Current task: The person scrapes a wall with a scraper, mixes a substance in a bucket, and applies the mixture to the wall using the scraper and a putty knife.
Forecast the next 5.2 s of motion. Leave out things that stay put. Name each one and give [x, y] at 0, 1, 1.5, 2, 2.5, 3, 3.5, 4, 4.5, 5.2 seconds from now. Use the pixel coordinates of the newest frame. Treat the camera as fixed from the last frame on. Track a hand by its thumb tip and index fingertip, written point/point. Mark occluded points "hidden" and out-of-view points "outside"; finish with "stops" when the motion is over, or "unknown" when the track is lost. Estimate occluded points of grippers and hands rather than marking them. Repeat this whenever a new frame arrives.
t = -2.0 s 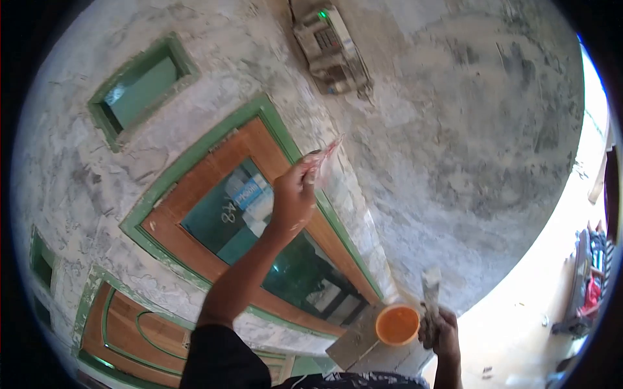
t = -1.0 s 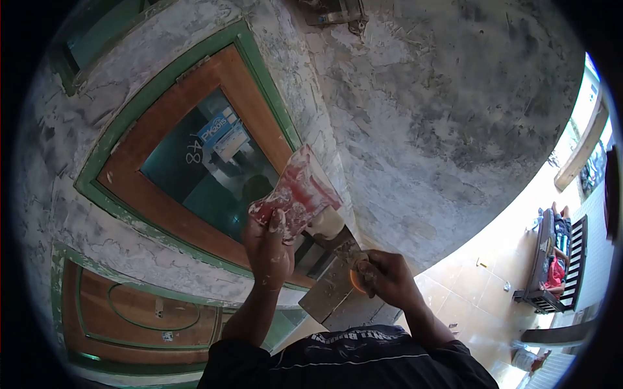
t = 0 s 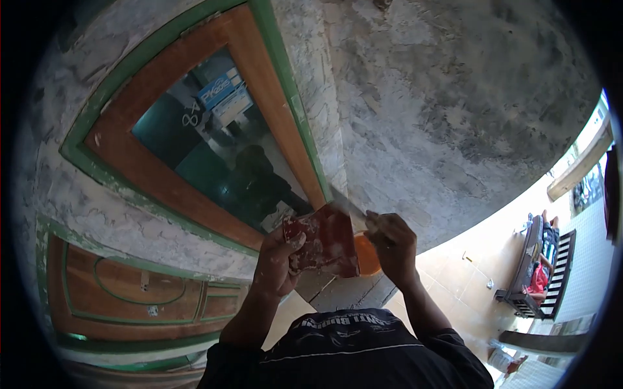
red plastic scraper: [323, 240] [316, 255] [300, 235] [291, 251] [306, 269] [315, 253] [297, 270] [285, 243] [299, 267] [317, 268]
metal putty knife: [354, 211] [360, 241] [355, 250] [350, 268] [343, 250] [353, 280] [343, 288] [343, 260] [338, 252] [341, 251]
left hand: [299, 235]/[304, 222] [296, 259]/[301, 246] [288, 251]/[292, 238] [282, 278]/[291, 276] [287, 262]/[292, 253] [295, 262]/[302, 259] [276, 284]/[278, 282] [277, 260]/[279, 253] [283, 261]/[290, 253] [300, 267]/[305, 260]
right hand: [370, 233]/[372, 219] [373, 263]/[370, 258] [369, 271]/[362, 269] [380, 281]/[366, 284] [363, 261]/[362, 254] [375, 279]/[361, 284] [371, 291]/[355, 293] [364, 285]/[358, 270] [365, 265]/[362, 260] [360, 255]/[357, 251]

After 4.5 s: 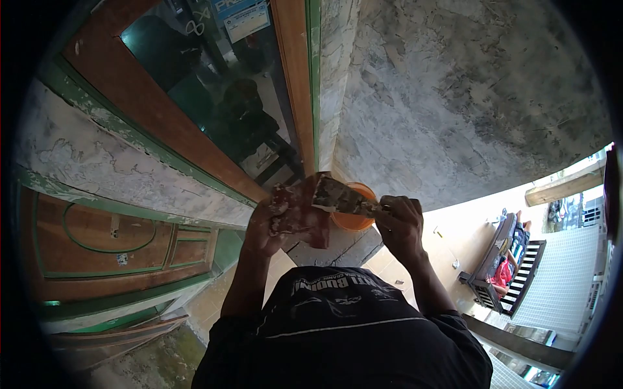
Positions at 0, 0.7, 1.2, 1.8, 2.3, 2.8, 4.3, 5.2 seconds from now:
red plastic scraper: [302, 212] [321, 216] [293, 209] [311, 221] [293, 197] [301, 202] [290, 180] [326, 224]
metal putty knife: [349, 199] [350, 200] [373, 179] [347, 200] [363, 200] [350, 217] [359, 214] [355, 183]
left hand: [285, 204]/[292, 194] [302, 212]/[308, 205] [274, 205]/[277, 198] [295, 207]/[300, 201] [274, 198]/[276, 189] [298, 210]/[302, 199] [277, 188]/[277, 180] [308, 213]/[314, 207]
right hand: [376, 218]/[375, 212] [369, 207]/[369, 201] [380, 213]/[388, 191] [373, 213]/[370, 197] [394, 227]/[370, 223] [378, 234]/[366, 240] [383, 236]/[370, 232] [359, 212]/[354, 204]

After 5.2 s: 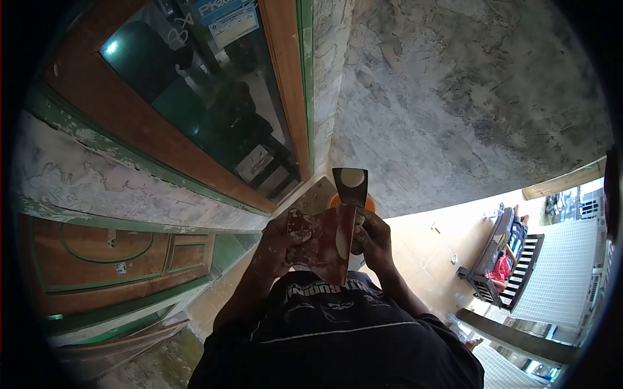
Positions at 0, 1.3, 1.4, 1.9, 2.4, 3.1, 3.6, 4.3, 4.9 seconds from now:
red plastic scraper: [323, 240] [311, 217] [304, 214] [206, 91] hidden hidden hidden hidden hidden
metal putty knife: [352, 194] [351, 208] [351, 213] [376, 218] [396, 189] [407, 178] [395, 172] [419, 181] [409, 182]
left hand: [305, 230]/[311, 223] [289, 224]/[297, 209] [286, 218]/[290, 210] [168, 122]/[169, 106] unknown
right hand: [357, 225]/[351, 216] [357, 249]/[346, 240] [369, 250]/[353, 245] [397, 237]/[377, 239] [406, 208]/[391, 205] [413, 196]/[405, 197] [402, 192]/[393, 190] [426, 197]/[417, 200] [414, 205]/[407, 203]

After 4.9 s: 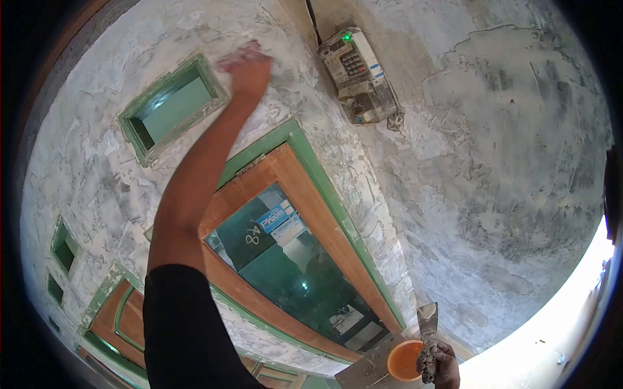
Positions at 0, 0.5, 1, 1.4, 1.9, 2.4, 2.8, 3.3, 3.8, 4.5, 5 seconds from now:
red plastic scraper: [240, 58] [231, 59] [263, 76] [339, 153] [358, 278] [331, 303] [319, 313] [292, 302] [313, 343] [276, 323] [284, 326]
metal putty knife: [428, 332] [430, 339] [429, 349] [427, 348] [388, 313] [379, 304] [373, 303] [342, 333] [349, 328] [352, 351] [341, 356]
left hand: [264, 75]/[263, 74] [269, 60]/[265, 63] [286, 87]/[281, 81] [344, 164]/[347, 148] [330, 277]/[336, 269] [303, 301]/[304, 292] [293, 309]/[294, 300] [275, 309]/[278, 300] [291, 337]/[299, 325] [260, 332]/[261, 322] [271, 337]/[268, 327]
right hand: [433, 350]/[427, 350] [435, 358]/[428, 355] [434, 367]/[428, 366] [433, 364]/[421, 367] [401, 333]/[392, 335] [390, 332]/[382, 340] [385, 331]/[382, 346] [357, 343]/[357, 359] [359, 344]/[361, 335] [365, 365]/[364, 375] [358, 368]/[360, 377]

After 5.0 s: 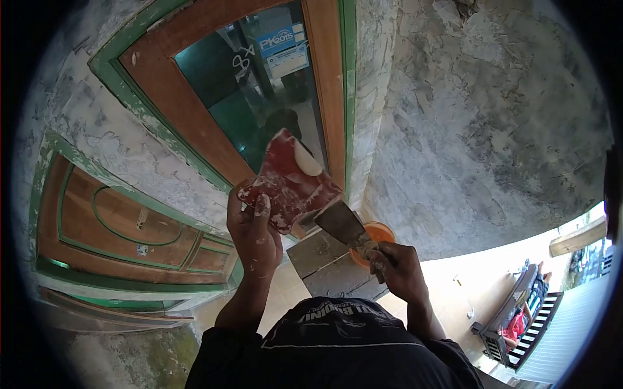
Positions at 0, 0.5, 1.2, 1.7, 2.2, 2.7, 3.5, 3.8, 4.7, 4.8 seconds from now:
red plastic scraper: [289, 182] [314, 218] [316, 242] [296, 209] [331, 245] [312, 226] outside outside outside outside
metal putty knife: [350, 230] [352, 212] [348, 216] [356, 239] [356, 226] [351, 223] [387, 220] [398, 222] [411, 223] [413, 227]
left hand: [269, 199]/[263, 183] [290, 221]/[291, 210] [294, 230]/[300, 219] [278, 218]/[280, 209] [304, 244]/[311, 236] [288, 228]/[293, 224] outside outside outside outside
right hand: [373, 247]/[372, 260] [369, 235]/[367, 252] [368, 235]/[370, 220] [381, 258]/[378, 270] [362, 241]/[364, 230] [366, 256]/[362, 265] [397, 247]/[387, 250] [406, 248]/[396, 248] [419, 249]/[403, 243] [420, 252]/[403, 246]

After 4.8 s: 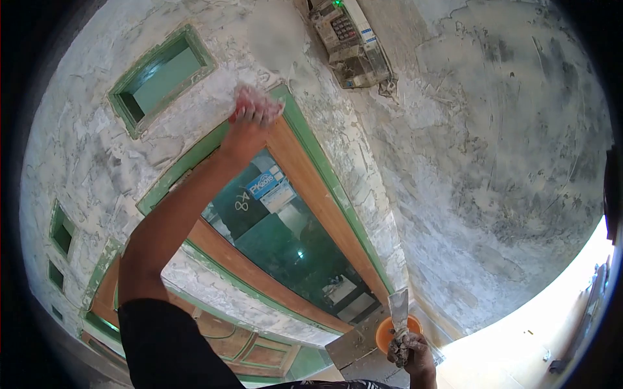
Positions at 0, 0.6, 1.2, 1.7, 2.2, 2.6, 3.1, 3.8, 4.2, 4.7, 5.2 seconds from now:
red plastic scraper: [256, 103] [252, 102] [296, 117] [289, 119] [274, 85] [275, 84] [276, 81] [284, 96] [253, 66] [311, 198] [292, 262]
metal putty knife: [400, 318] [405, 323] [402, 323] [410, 324] [411, 334] [403, 331] [404, 330] [401, 322] [411, 322] [373, 296] [332, 294]
left hand: [263, 125]/[268, 108] [256, 125]/[263, 106] [288, 140]/[299, 123] [290, 134]/[295, 117] [275, 117]/[280, 105] [279, 113]/[278, 91] [276, 108]/[279, 87] [285, 116]/[291, 98] [262, 96]/[263, 77] [292, 207]/[294, 180] [275, 274]/[280, 260]
right hand: [408, 340]/[393, 336] [414, 346]/[397, 340] [411, 346]/[394, 339] [419, 347]/[402, 341] [417, 356]/[401, 349] [411, 354]/[396, 349] [411, 352]/[398, 349] [409, 346]/[394, 341] [417, 346]/[401, 340] [385, 320]/[378, 332] [349, 311]/[349, 328]

